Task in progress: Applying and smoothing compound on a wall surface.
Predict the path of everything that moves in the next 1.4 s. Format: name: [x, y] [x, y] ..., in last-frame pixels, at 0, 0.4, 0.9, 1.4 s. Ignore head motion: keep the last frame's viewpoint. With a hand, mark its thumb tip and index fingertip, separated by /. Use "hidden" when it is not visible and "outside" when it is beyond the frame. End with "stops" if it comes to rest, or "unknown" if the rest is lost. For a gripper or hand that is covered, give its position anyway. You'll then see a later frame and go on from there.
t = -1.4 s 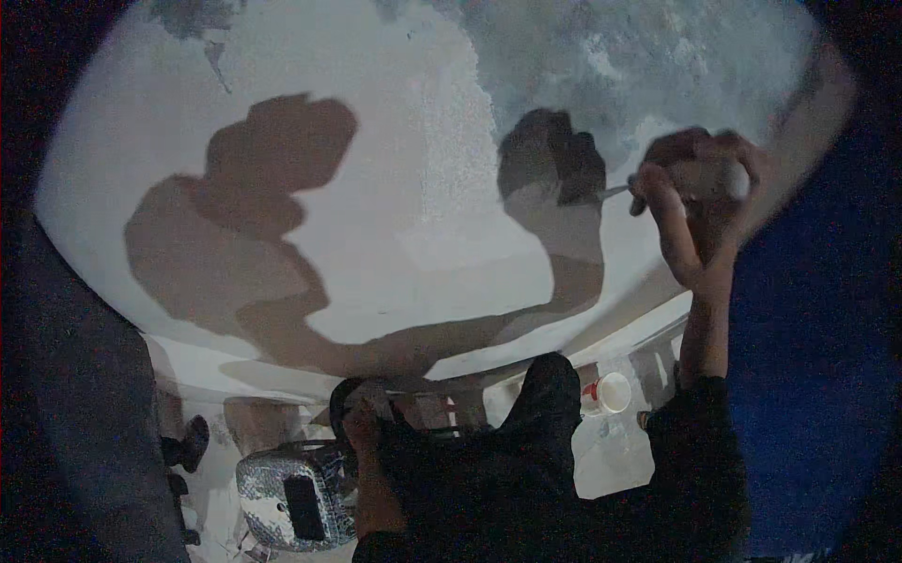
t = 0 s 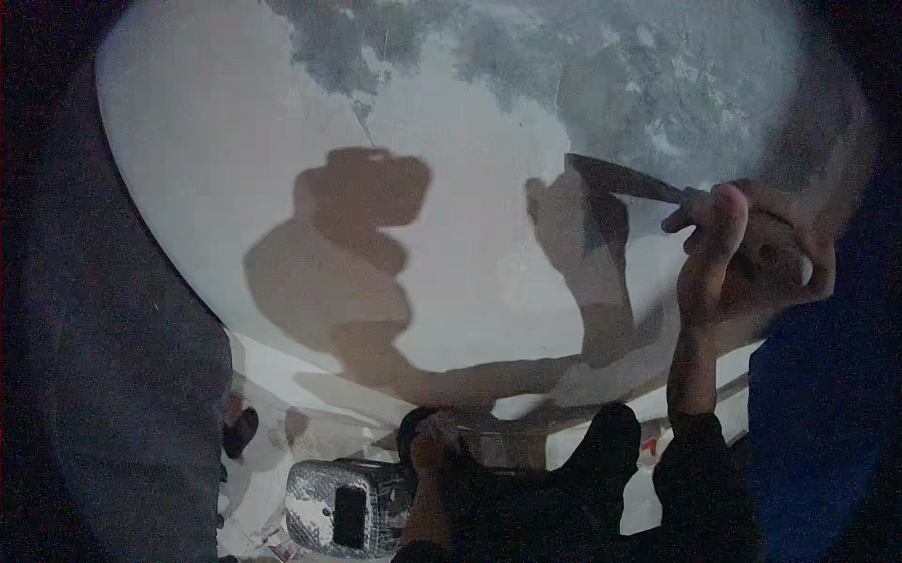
putty knife with grey handle: [688, 203] [676, 188] [677, 213] [695, 200]
left hand: [437, 423]/[430, 414] [434, 430]/[426, 425] [434, 432]/[431, 432] [434, 433]/[425, 432]
right hand: [735, 167]/[749, 173] [723, 154]/[782, 162] [706, 197]/[766, 194] [726, 172]/[787, 193]

